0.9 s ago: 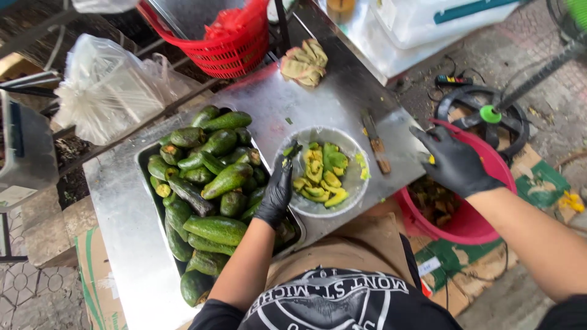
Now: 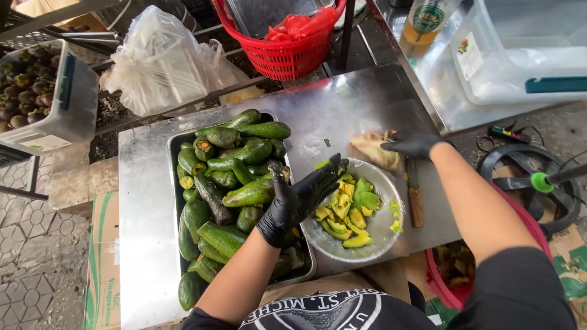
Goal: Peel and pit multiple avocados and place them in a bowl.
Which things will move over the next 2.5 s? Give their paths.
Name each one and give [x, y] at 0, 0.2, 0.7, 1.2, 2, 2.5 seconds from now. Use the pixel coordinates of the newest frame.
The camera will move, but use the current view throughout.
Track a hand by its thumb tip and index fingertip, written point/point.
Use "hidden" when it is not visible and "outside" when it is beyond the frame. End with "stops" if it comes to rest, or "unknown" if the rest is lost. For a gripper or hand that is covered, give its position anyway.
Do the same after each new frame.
small knife with shiny blade: hidden hidden [371, 205] [370, 208] [354, 221] [375, 210]
left hand: [273, 170]/[338, 158] [327, 194]/[339, 168] [303, 202]/[349, 201] [312, 240]/[335, 194] [282, 210]/[340, 195] [284, 214]/[358, 208]
right hand: [383, 147]/[388, 139] [392, 172]/[387, 163] [377, 219]/[383, 217] [377, 222]/[378, 217] [365, 245]/[365, 232] [379, 230]/[383, 216]

